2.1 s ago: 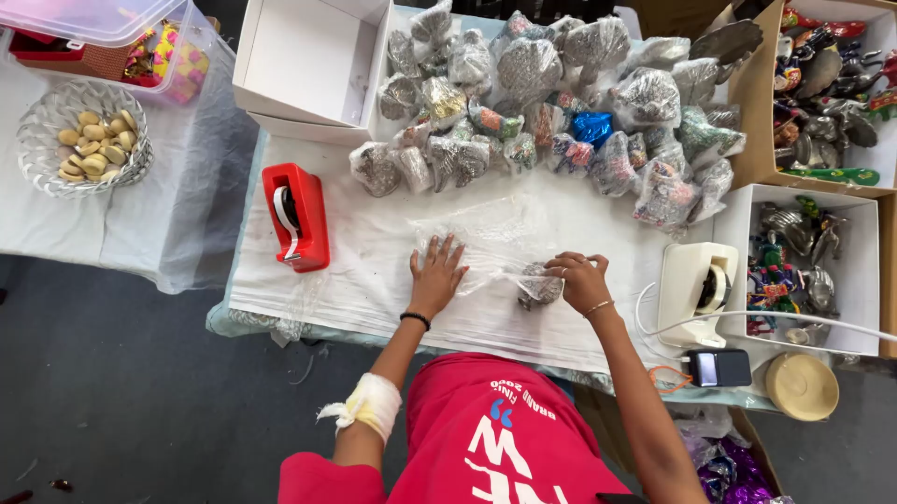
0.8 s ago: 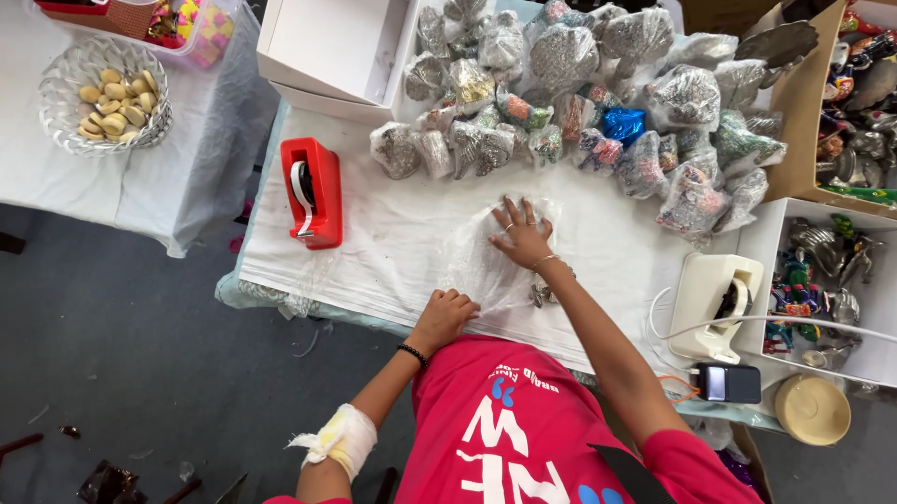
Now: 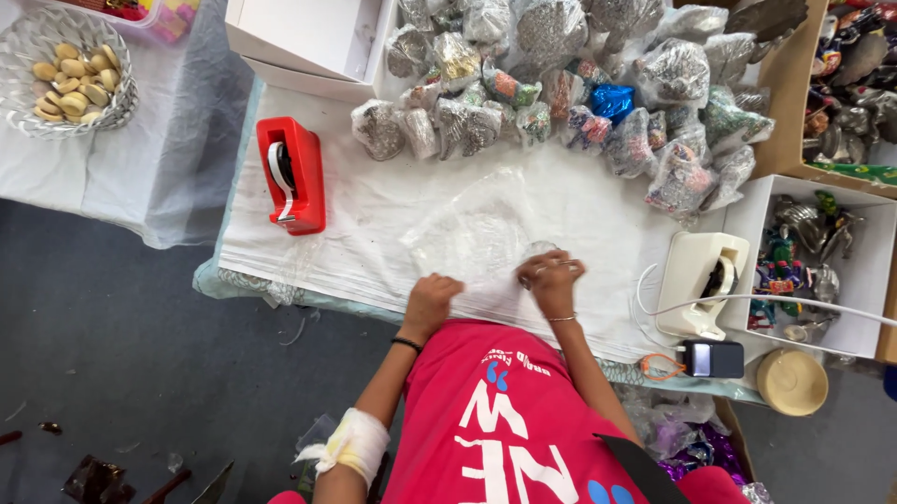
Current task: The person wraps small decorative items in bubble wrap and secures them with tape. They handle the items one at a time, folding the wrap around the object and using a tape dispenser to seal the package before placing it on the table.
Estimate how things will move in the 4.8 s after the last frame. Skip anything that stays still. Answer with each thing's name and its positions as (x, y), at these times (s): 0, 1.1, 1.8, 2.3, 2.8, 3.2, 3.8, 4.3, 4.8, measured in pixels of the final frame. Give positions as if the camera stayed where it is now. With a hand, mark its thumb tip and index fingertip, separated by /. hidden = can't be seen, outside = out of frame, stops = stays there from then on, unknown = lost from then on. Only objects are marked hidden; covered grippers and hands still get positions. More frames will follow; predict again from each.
clear bubble wrap sheet: (479, 241) (525, 240) (520, 236) (541, 237) (546, 243) (542, 247) (535, 238) stops
small silver metal figurine: (537, 260) (603, 259) (517, 229) (530, 232) (540, 240) (533, 240) (520, 242) (524, 234) (513, 239)
left hand: (449, 293)/(460, 289) (557, 255)/(548, 220) (477, 242)/(442, 220) (514, 231)/(509, 226) (526, 237)/(532, 235) (516, 223)/(531, 211) (533, 180)/(505, 178) (525, 252)/(522, 232) (527, 260)/(518, 229)
right hand: (520, 279)/(516, 278) (600, 258)/(607, 241) (526, 246)/(508, 238) (532, 266)/(513, 245) (536, 250)/(546, 231) (528, 251)/(535, 232) (530, 261)/(530, 239) (533, 254)/(534, 234) (559, 238)/(570, 221)

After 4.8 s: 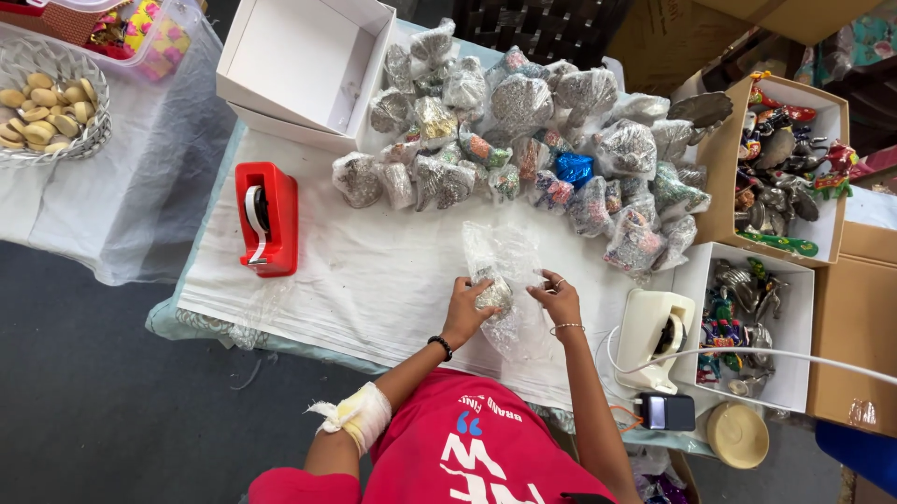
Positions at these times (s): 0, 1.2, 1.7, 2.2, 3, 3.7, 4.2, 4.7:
clear bubble wrap sheet: (502, 287) (473, 282) (470, 285) (475, 304) (479, 293) (487, 291) (514, 303) (520, 301)
small silver metal figurine: (492, 294) (482, 294) (476, 294) (474, 297) (481, 295) (489, 295) (518, 305) (527, 303)
left hand: (499, 310)/(490, 280) (435, 212)/(436, 218) (471, 270)/(466, 268) (469, 260)/(447, 273) (481, 312)/(457, 302) (485, 303)/(479, 306) (519, 322)/(517, 321) (518, 324)/(523, 323)
right hand: (528, 290)/(537, 274) (477, 325)/(465, 298) (473, 330)/(461, 301) (523, 343)/(525, 324) (673, 386)/(662, 387) (652, 407)/(646, 407) (578, 344)/(543, 348) (568, 300)/(528, 321)

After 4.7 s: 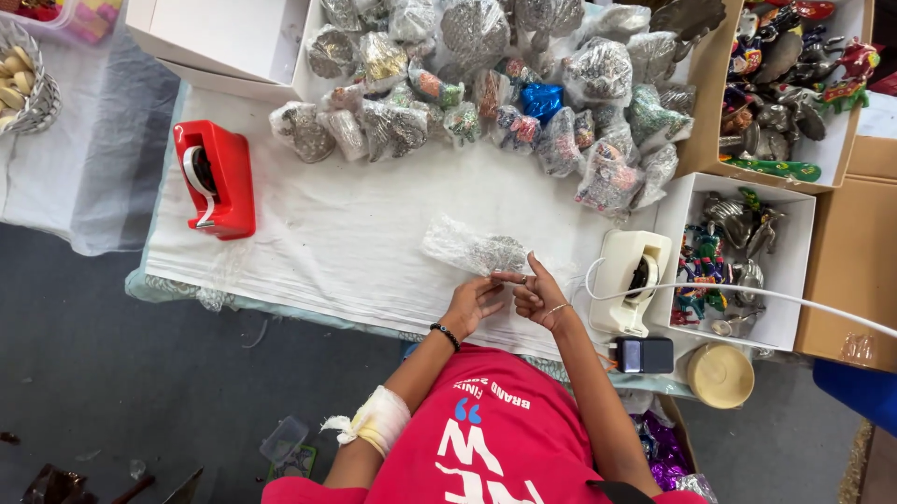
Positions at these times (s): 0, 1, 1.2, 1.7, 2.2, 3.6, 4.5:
clear bubble wrap sheet: (491, 253) (485, 251) (491, 253) (483, 238) stops
small silver metal figurine: (498, 255) (491, 255) (496, 254) (494, 243) (491, 240) (480, 226) (479, 231)
left hand: (488, 277)/(495, 275) (500, 276)/(495, 274) (499, 277)/(495, 270) (476, 273)/(480, 270) (501, 253)/(500, 265) (450, 267)/(485, 251) (483, 287)/(508, 275)
right hand: (534, 251)/(493, 275) (539, 297)/(503, 306) (543, 293)/(509, 305) (501, 266)/(501, 261) (516, 245)/(512, 246) (504, 247)/(488, 244) (502, 253)/(493, 248)

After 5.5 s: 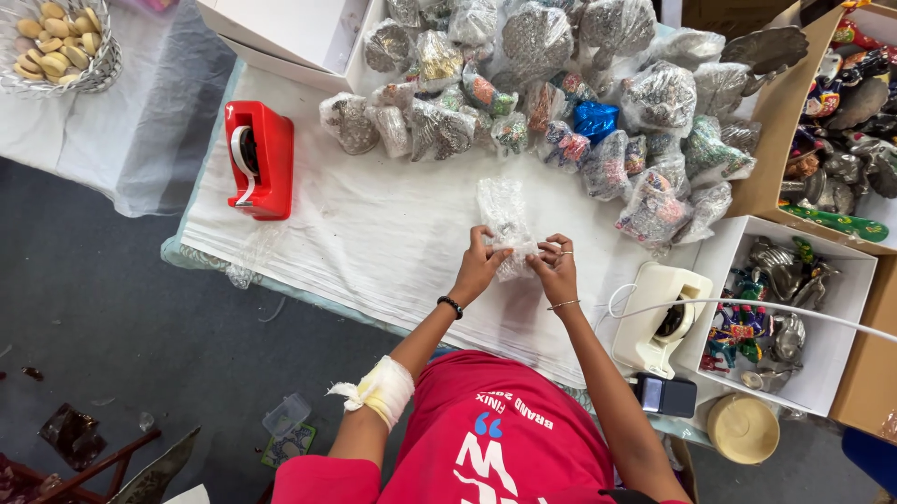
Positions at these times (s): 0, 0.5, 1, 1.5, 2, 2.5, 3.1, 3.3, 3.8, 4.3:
clear bubble wrap sheet: (507, 231) (503, 228) (504, 226) (507, 231) (509, 242) (514, 243) (517, 242) (513, 237) (519, 243) (523, 269)
small silver metal figurine: (510, 241) (506, 239) (506, 236) (509, 239) (514, 254) (519, 256) (519, 251) (517, 247) (517, 257) (523, 273)
left hand: (512, 250)/(494, 233) (515, 276)/(513, 249) (506, 253)/(492, 243) (513, 263)/(509, 256) (503, 268)/(506, 262) (506, 266)/(510, 261) (507, 265)/(513, 265) (507, 262)/(512, 262) (505, 267)/(511, 262) (518, 251)/(514, 256)
right hand: (528, 256)/(541, 241) (526, 270)/(526, 244) (518, 253)/(523, 253) (528, 251)/(533, 243) (674, 360)/(663, 359) (653, 380)/(647, 380) (521, 281)/(526, 275) (516, 269)/(522, 263) (525, 251)/(556, 231) (533, 254)/(530, 248)

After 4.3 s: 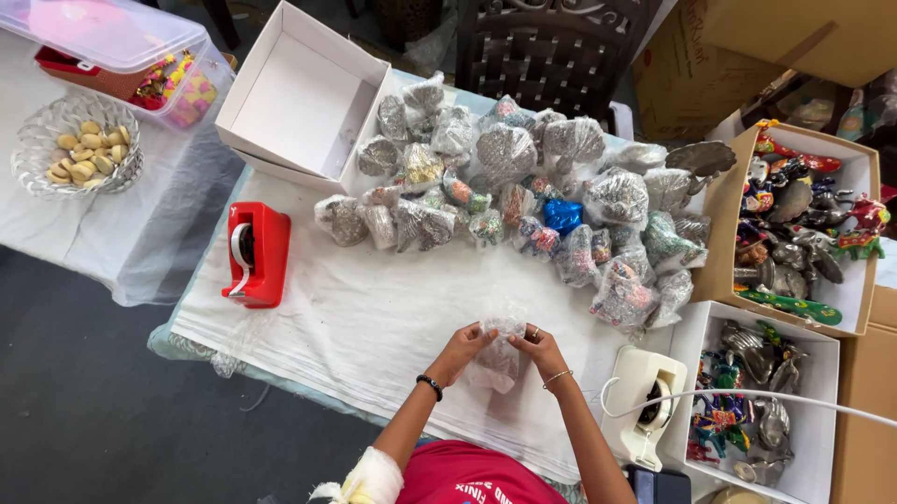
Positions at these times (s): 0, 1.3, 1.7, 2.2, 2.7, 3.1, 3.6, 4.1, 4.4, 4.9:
clear bubble wrap sheet: (500, 353) (503, 348) (502, 355) (504, 370) (503, 374) (507, 370) (511, 377) (515, 390) (500, 386) (516, 392)
small silver metal figurine: (500, 357) (503, 353) (502, 357) (503, 371) (503, 375) (506, 371) (511, 377) (518, 391) (500, 385) (514, 390)
left hand: (494, 336)/(491, 340) (499, 339)/(501, 330) (497, 353)/(499, 345) (502, 375)/(517, 363) (501, 376)/(511, 358) (506, 374)/(514, 356) (491, 369)/(516, 358) (486, 392)/(522, 375) (476, 386)/(502, 374) (494, 405)/(497, 397)
right hand: (509, 338)/(506, 332) (516, 340)/(511, 327) (516, 346)/(516, 345) (640, 434)/(643, 432) (653, 468)/(643, 468) (637, 468)/(651, 474) (637, 467)/(641, 471) (641, 473)/(655, 479) (627, 493)/(639, 497) (521, 425)/(528, 420)

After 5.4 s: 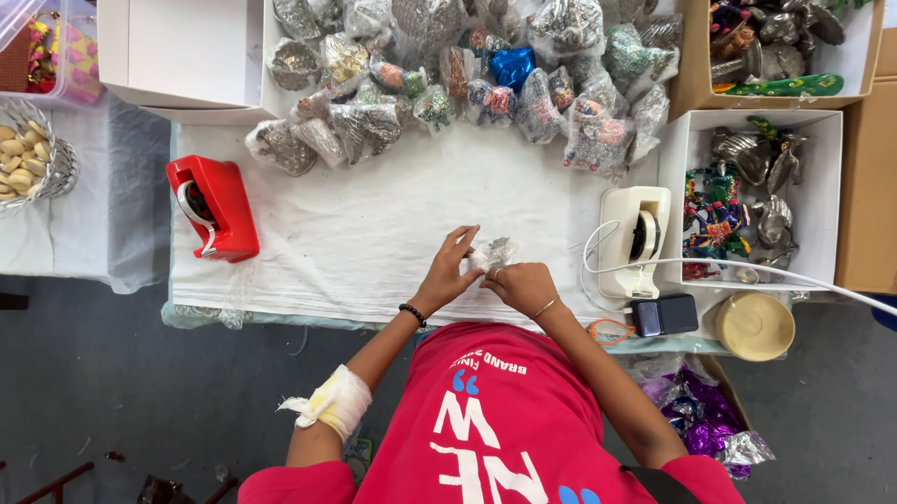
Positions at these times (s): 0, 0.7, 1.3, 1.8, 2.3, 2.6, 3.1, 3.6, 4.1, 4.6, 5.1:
clear bubble wrap sheet: (495, 256) (504, 248) (516, 259) (516, 262) (515, 260) (513, 259) (512, 253) (488, 226) (484, 222) (489, 221) (493, 200)
small silver metal figurine: (498, 255) (502, 248) (517, 257) (518, 260) (517, 259) (516, 258) (517, 252) (491, 225) (487, 222) (489, 218) hidden
left hand: (482, 272)/(482, 230) (483, 259)/(483, 251) (485, 269)/(484, 235) (484, 274)/(484, 257) (486, 272)/(487, 257) (486, 274)/(487, 259) (495, 264)/(486, 243) (479, 232)/(465, 216) (473, 227)/(460, 211) (483, 216)/(473, 188) (487, 189)/(490, 185)
right hand: (484, 283)/(497, 284) (493, 264)/(489, 273) (497, 263)/(494, 274) (492, 263)/(497, 283) (495, 277)/(500, 276) (491, 282)/(522, 288) (596, 263)/(595, 257) (653, 285)/(645, 285) (653, 304)/(665, 305) (528, 259)/(530, 221) (524, 219)/(488, 180)

